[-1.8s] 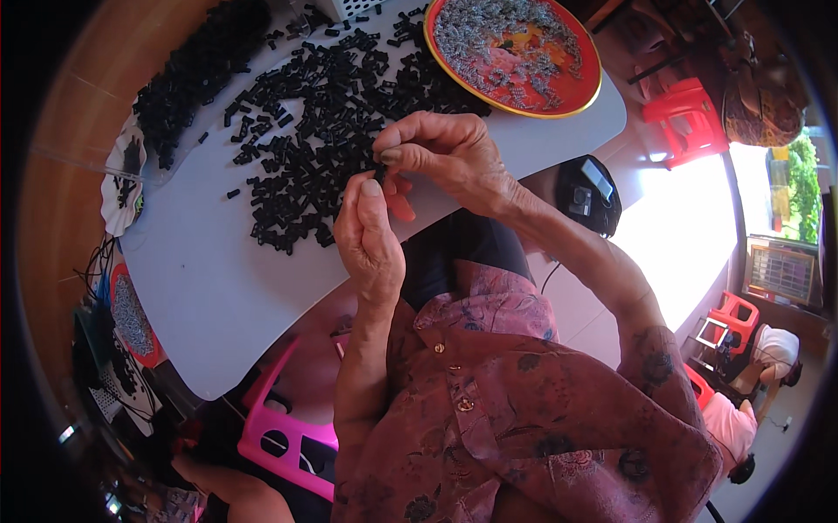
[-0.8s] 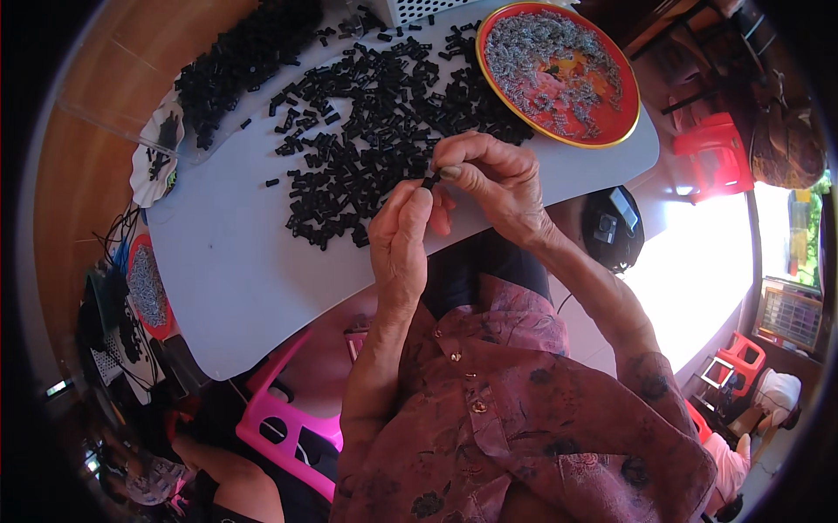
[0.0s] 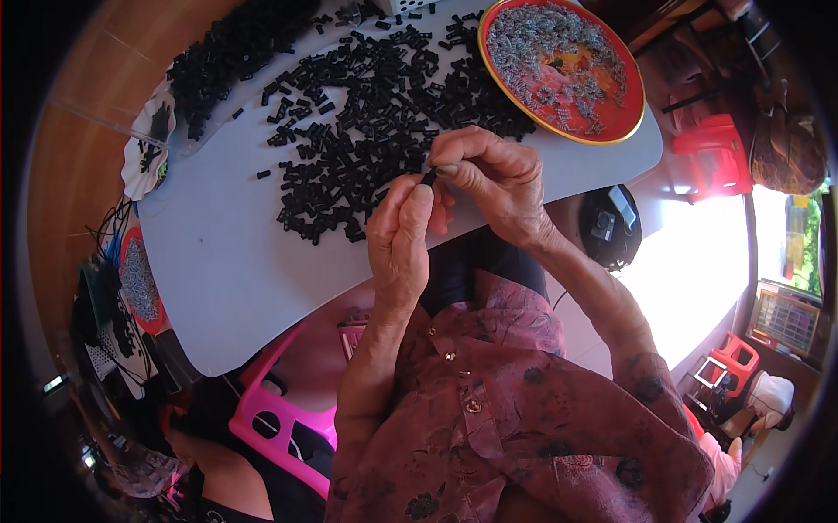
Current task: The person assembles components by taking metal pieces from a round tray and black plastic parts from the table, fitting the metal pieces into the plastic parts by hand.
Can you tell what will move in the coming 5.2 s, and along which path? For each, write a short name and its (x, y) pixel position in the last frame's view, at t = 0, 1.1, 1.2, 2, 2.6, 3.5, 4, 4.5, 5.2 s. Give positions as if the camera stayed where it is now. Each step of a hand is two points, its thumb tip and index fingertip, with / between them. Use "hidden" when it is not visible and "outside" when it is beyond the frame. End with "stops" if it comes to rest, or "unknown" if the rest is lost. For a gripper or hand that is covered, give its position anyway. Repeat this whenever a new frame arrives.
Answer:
small black plastic part: hidden hidden hidden hidden hidden hidden (332, 112) (395, 154) (410, 179)
left hand: (418, 186)/(441, 190) (422, 191)/(437, 193) (422, 190)/(437, 193) (417, 185)/(431, 174) (417, 179)/(429, 170) (437, 193)/(450, 188) (450, 191)/(459, 187) (380, 169)/(415, 172) (418, 185)/(424, 194)
right hand: (445, 168)/(437, 164) (445, 169)/(436, 164) (445, 169)/(436, 165) (435, 194)/(414, 140) (431, 191)/(420, 155) (345, 73)/(329, 61) (349, 105)/(348, 106) (417, 153)/(394, 144) (473, 152)/(464, 141)

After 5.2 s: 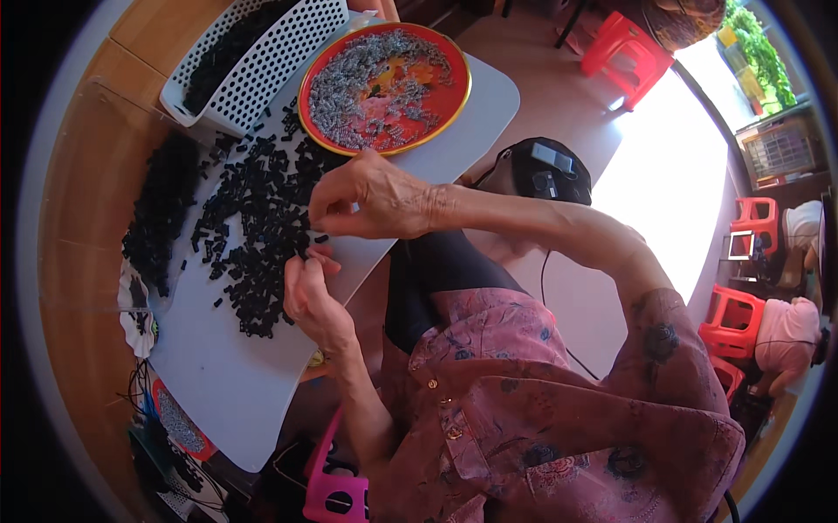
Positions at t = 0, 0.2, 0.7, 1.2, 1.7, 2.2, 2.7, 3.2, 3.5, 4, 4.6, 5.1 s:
small black plastic part: (305, 256) (303, 256) (310, 254) (313, 252) (316, 250) (319, 246) stops
tiny metal spring: hidden hidden hidden hidden hidden (347, 110) (305, 239) (308, 235) (306, 232) (316, 235) hidden hidden
left hand: (310, 259)/(326, 260) (302, 261)/(326, 263) (310, 260)/(329, 261) (315, 258)/(331, 259) (316, 256)/(331, 257) (319, 253)/(332, 252) (321, 248)/(332, 248) (321, 247)/(331, 246) (324, 244)/(330, 240) (331, 245)/(324, 236) stops
right hand: (329, 213)/(321, 208) (379, 85)/(374, 82) (381, 88)/(377, 83) (370, 92)/(360, 96) (381, 105)/(369, 103) (356, 115)/(347, 109) (314, 231)/(304, 231) (314, 228)/(307, 227) (313, 225)/(307, 224) (325, 232)/(318, 232) (324, 235)/(311, 227) (330, 239)/(315, 232)

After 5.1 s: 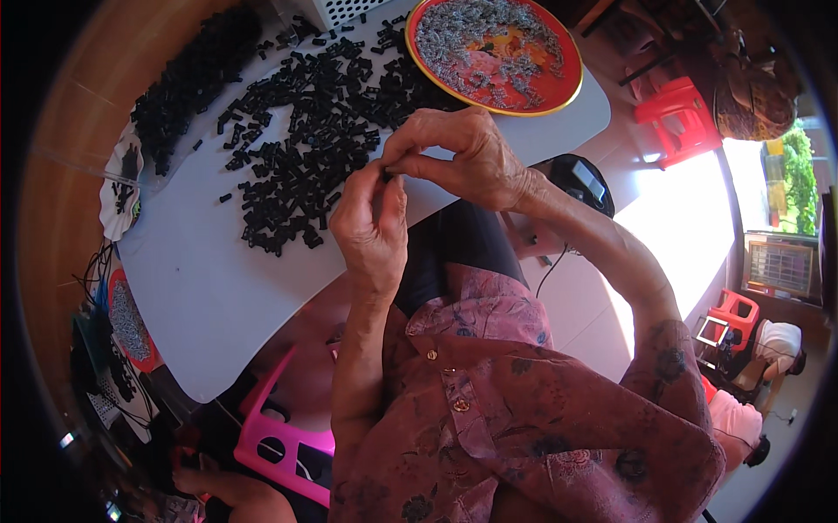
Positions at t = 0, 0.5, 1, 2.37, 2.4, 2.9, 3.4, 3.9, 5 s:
small black plastic part: (386, 174) (387, 171) (366, 181) (354, 171) (352, 171) (361, 170) stops
small black plastic insert: hidden hidden hidden (378, 170) (377, 170) (362, 150) (356, 160) stops
left hand: (397, 180)/(389, 163) (398, 178)/(388, 159) (374, 188)/(368, 173) (369, 184)/(370, 173) (366, 182)/(369, 171) (366, 175)/(372, 165) (372, 176)/(379, 178) (378, 180)/(387, 177) (362, 178)/(384, 179)
right hand: (402, 170)/(390, 157) (398, 172)/(389, 159) (380, 130)/(374, 122) (388, 174)/(375, 162) (386, 176)/(372, 163) (379, 151)/(363, 143) (375, 157)/(357, 153) (378, 155)/(360, 155) (384, 196)/(348, 153)

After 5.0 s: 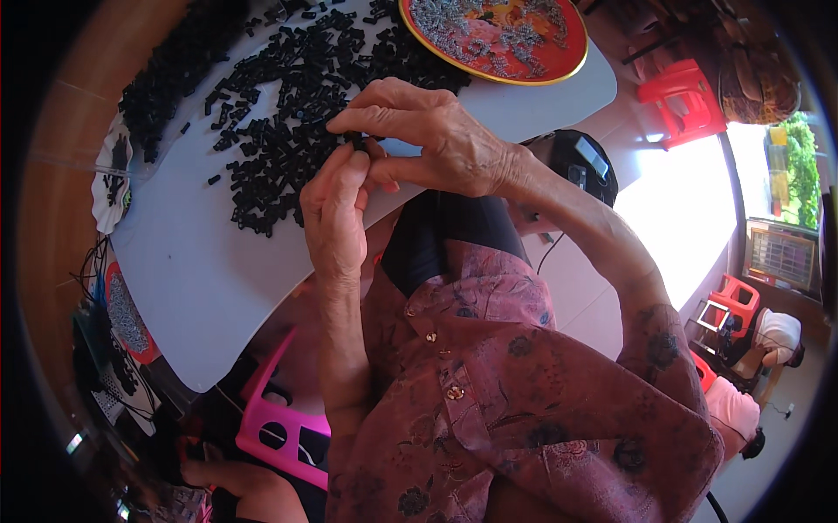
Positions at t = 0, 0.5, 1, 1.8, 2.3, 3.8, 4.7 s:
small black plastic part: hidden hidden hidden hidden hidden (275, 111) (365, 143)
left hand: (353, 152)/(376, 153) (354, 158)/(362, 134) (354, 155)/(361, 137) (349, 153)/(362, 132) (365, 152)/(370, 135) (365, 151)/(384, 140) (361, 148)/(365, 134)
right hand: (376, 171)/(336, 125) (381, 165)/(339, 121) (372, 166)/(347, 121) (374, 164)/(354, 114) (379, 164)/(368, 126) (288, 111)/(278, 105) (380, 142)/(369, 133)

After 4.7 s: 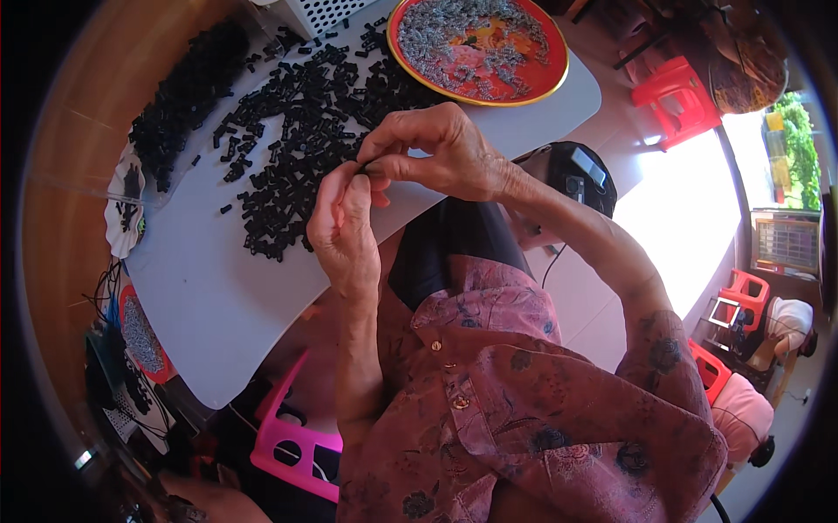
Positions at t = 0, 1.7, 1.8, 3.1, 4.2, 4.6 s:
left hand: (361, 176)/(365, 163) (352, 187)/(359, 177) (354, 187)/(360, 176) (354, 189)/(362, 175) (342, 186)/(363, 178) (338, 187)/(364, 184)
right hand: (378, 170)/(367, 162) (414, 87)/(406, 82) (402, 105)/(394, 99) (385, 128)/(377, 121) (354, 160)/(345, 154) (353, 163)/(348, 161)

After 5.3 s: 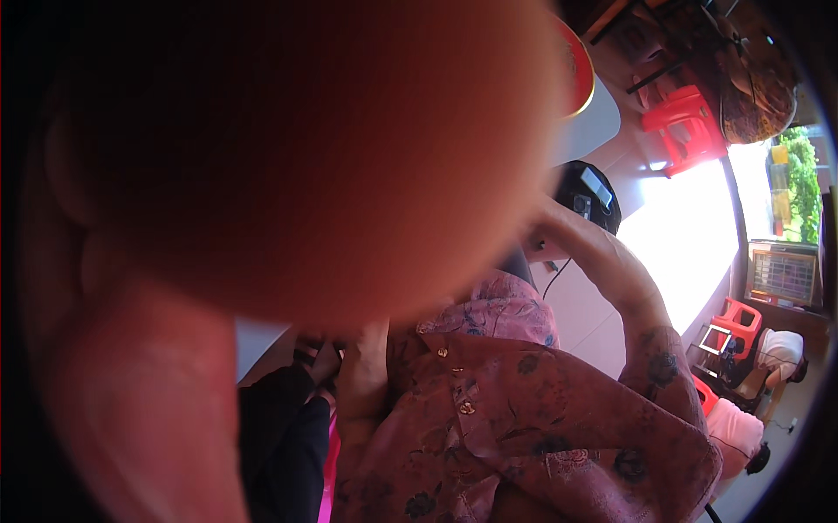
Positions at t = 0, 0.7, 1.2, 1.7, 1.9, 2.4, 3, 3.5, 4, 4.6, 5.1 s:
small black plastic part: hidden hidden hidden (393, 169) (393, 63) hidden hidden hidden hidden hidden hidden
small black plastic part: hidden hidden hidden hidden hidden hidden hidden (299, 128) (358, 161) (372, 182) (373, 177)
left hand: (380, 183)/(379, 171) (388, 176)/(400, 169) (387, 172)/(405, 175) (383, 178)/(402, 185) (368, 178)/(412, 179) (399, 188)/(421, 194) (413, 190)/(432, 192) (395, 190)/(410, 187) (346, 167)/(351, 159) (360, 186)/(379, 182) (363, 183)/(371, 167)
right hand: (396, 150)/(383, 131) (399, 189)/(373, 146) (399, 186)/(386, 157) (402, 188)/(387, 157) (386, 87)/(378, 53) (292, 22)/(290, 6) (309, 106)/(296, 104) (315, 128)/(302, 120) (376, 154)/(360, 141) (406, 152)/(418, 147) (489, 55)/(480, 52)

